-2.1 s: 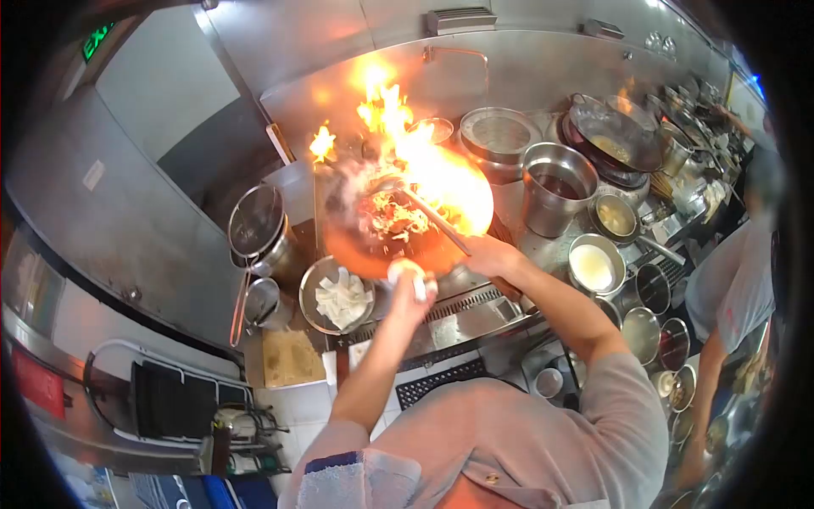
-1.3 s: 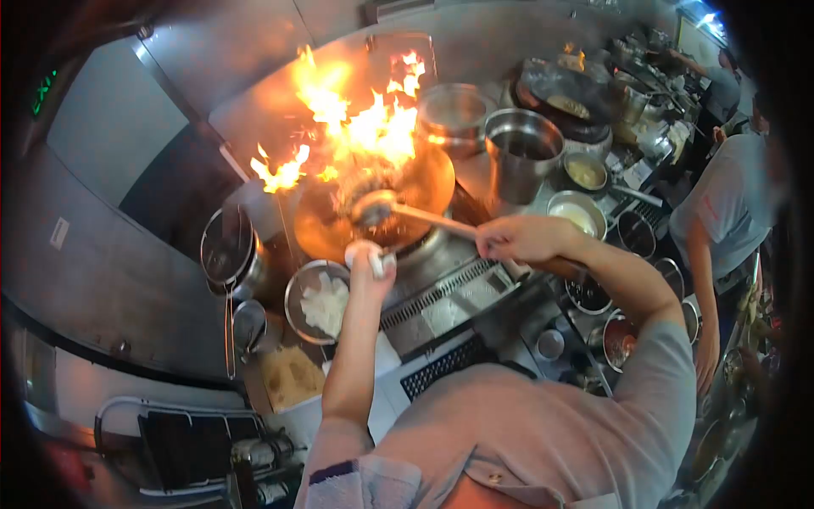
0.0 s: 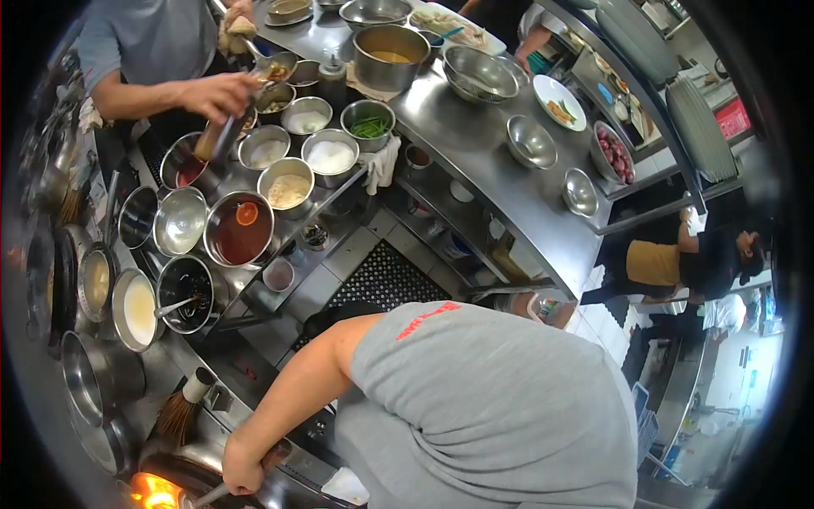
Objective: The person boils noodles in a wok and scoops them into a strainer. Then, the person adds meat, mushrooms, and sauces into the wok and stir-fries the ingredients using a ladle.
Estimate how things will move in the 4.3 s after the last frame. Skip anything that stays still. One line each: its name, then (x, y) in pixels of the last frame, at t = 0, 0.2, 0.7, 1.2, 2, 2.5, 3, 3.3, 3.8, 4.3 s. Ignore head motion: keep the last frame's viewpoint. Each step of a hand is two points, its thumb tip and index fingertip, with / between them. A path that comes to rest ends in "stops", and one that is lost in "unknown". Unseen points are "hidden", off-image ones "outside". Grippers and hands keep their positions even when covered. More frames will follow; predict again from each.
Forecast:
large black wok: (172, 486) (192, 489) outside outside outside outside outside outside stops
long metal ladle with wooden handle: (214, 494) (221, 498) outside outside outside outside outside outside outside outside
right hand: (257, 489)/(258, 491) (256, 488)/(258, 491) outside outside outside outside outside (234, 493)/(237, 489) (213, 508)/(217, 505) (179, 477)/(185, 475)

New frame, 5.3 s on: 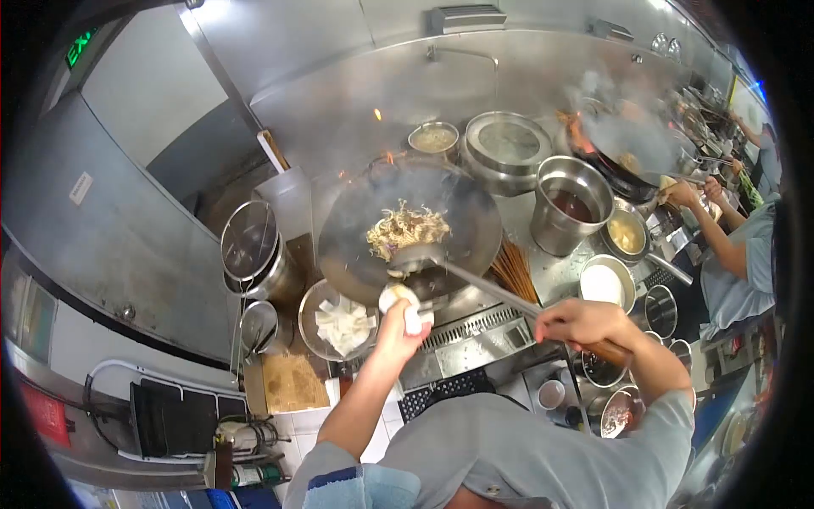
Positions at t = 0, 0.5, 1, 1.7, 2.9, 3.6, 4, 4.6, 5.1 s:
large black wok: (410, 229) (411, 228) (415, 225) (407, 215) (418, 237) (416, 250) (415, 233) (391, 230) (391, 230)
long metal ladle with wooden handle: (496, 291) (477, 264) (486, 266) (468, 280) (499, 293) (476, 264) (469, 252) (452, 252) (436, 241)
folded white cloth: (403, 307) (406, 305) (402, 290) (404, 277) (415, 306) (427, 333) (425, 315) (404, 344) (404, 342)
left hand: (407, 292)/(408, 287) (413, 303)/(413, 300) (402, 292)/(406, 289) (411, 282)/(415, 278) (417, 298)/(419, 291) (426, 321)/(427, 313) (431, 315)/(430, 307) (407, 337)/(419, 334) (404, 335)/(417, 332)
right hand: (539, 326)/(537, 334) (512, 303)/(511, 307) (521, 314)/(519, 320) (510, 335)/(504, 339) (536, 322)/(535, 327) (514, 313)/(509, 313) (500, 298)/(496, 299) (465, 292)/(461, 291) (459, 283)/(459, 289)

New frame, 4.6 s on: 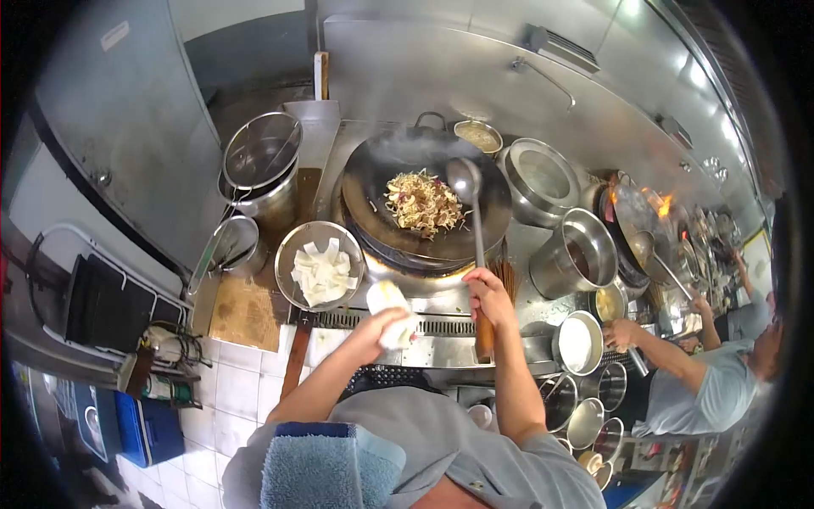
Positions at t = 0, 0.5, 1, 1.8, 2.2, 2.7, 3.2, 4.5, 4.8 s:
long metal ladle with wooden handle: (478, 242) (465, 224) (472, 245) (519, 287) (495, 258) (506, 256) (471, 230) (500, 256) (583, 368)
folded white cloth: (392, 313) (390, 310) (423, 270) (437, 264) (423, 262) (418, 261) (381, 279) (436, 350) (451, 346)
left hand: (399, 306)/(410, 309) (399, 303)/(410, 306) (420, 275)/(423, 269) (424, 254)/(428, 255) (416, 264)/(419, 261) (411, 260)/(418, 261) (388, 281)/(396, 289) (426, 354)/(429, 345) (438, 347)/(438, 343)
right hand: (474, 285)/(471, 282) (470, 274)/(467, 280) (487, 305)/(482, 304) (540, 333)/(533, 339) (513, 312)/(507, 316) (514, 327)/(504, 322) (477, 288)/(469, 293) (491, 289)/(486, 269) (554, 419)/(559, 394)

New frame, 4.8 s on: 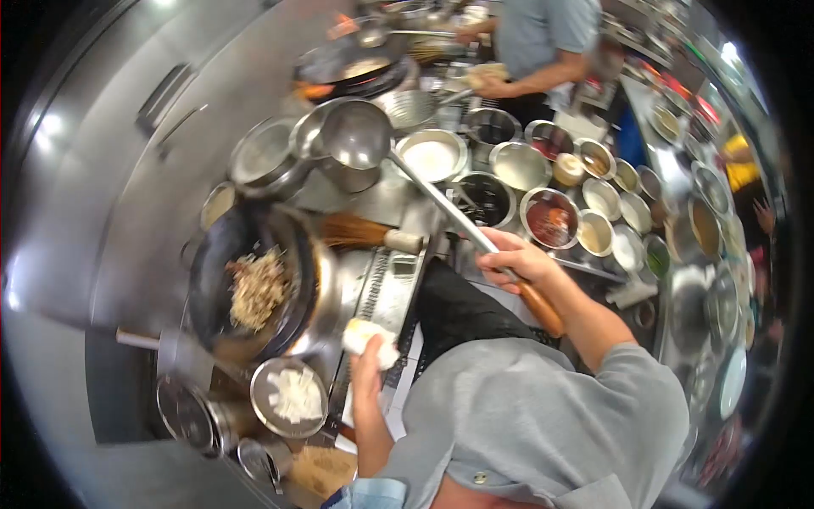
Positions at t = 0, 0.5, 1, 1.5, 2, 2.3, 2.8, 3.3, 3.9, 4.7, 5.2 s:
long metal ladle with wooden handle: (443, 204) (610, 241) (614, 175) (615, 173) (634, 167) (513, 206) (294, 277) (545, 158) (565, 143) (572, 141) (551, 155)
folded white cloth: (370, 341) (370, 308) (418, 304) (429, 341) (398, 364) (366, 377) stops
left hand: (379, 337)/(378, 331) (384, 300)/(380, 294) (436, 294)/(427, 288) (445, 327)/(434, 323) (411, 355)/(403, 350) (372, 377)/(351, 381) (366, 382)/(333, 386) (373, 368)/(334, 379) (462, 226)/(448, 211) (481, 214)/(473, 215) (459, 208)/(454, 214)
right hand: (487, 261)/(464, 239) (625, 288)/(615, 269) (622, 199)/(614, 189) (624, 188)/(626, 189) (658, 187)/(651, 181) (571, 220)/(543, 212) (332, 302)/(316, 278) (561, 190)/(547, 167) (576, 158)/(571, 155) (590, 161)/(576, 149) (566, 176)/(561, 171)

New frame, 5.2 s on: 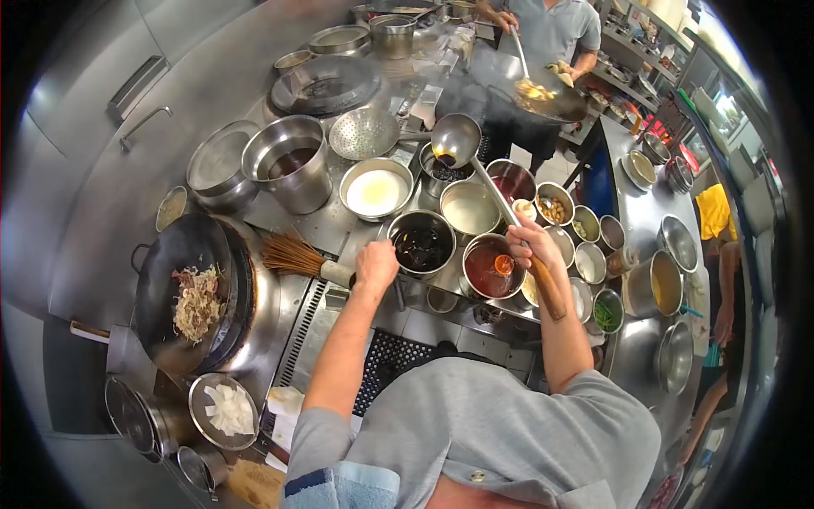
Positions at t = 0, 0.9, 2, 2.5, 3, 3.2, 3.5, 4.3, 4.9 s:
long metal ladle with wooden handle: (500, 201) (513, 254) (527, 239) (238, 305) (194, 276) (195, 304) (209, 299) (224, 363) (439, 419)
left hand: (394, 247)/(389, 252) (383, 253)/(383, 259) (415, 265)/(407, 266) outside unknown
right hand: (513, 225)/(509, 219) (539, 276)/(528, 266) (547, 260)/(546, 254) (268, 335)/(257, 303) (221, 301)/(207, 279) (221, 315)/(205, 303) (246, 304)/(217, 286) (459, 308)/(448, 284) (622, 264)/(618, 266)

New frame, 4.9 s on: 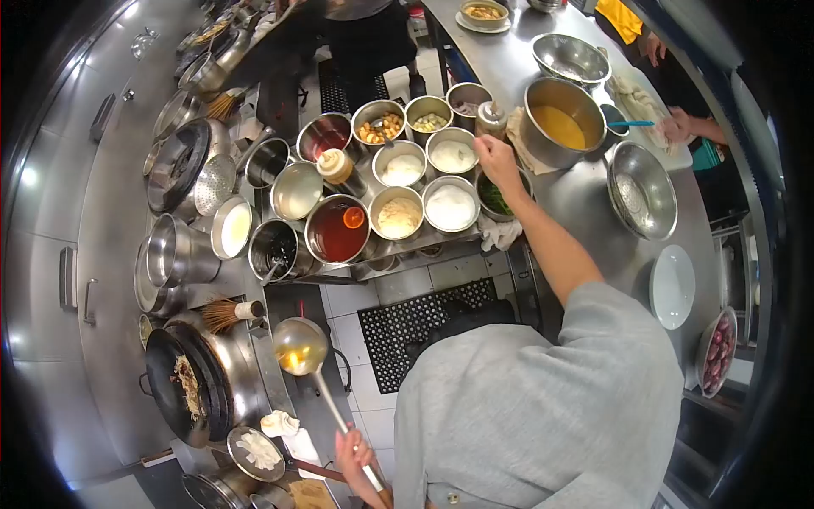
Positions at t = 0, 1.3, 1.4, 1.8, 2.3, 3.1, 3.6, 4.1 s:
long metal ladle with wooden handle: (333, 410) (371, 361) (375, 363) (382, 365) (375, 378) (377, 383) (380, 379) (352, 413)
small metal seasoning spoon: hidden (463, 154) (468, 161) (416, 168) (412, 169) (406, 212) (404, 221) hidden
left hand: (343, 434)/(347, 426) (387, 399)/(384, 390) (390, 393)/(387, 385) (393, 391)/(392, 382) (388, 408)/(386, 400) (390, 407)/(388, 398) (392, 401)/(390, 396) (363, 437)/(364, 426)
right hand: (476, 140)/(476, 144) (500, 149)/(488, 150) (505, 153)/(492, 154) (435, 155)/(431, 157) (434, 152)/(426, 156) (421, 201)/(416, 202) (437, 193)/(428, 199) (380, 199)/(382, 165)

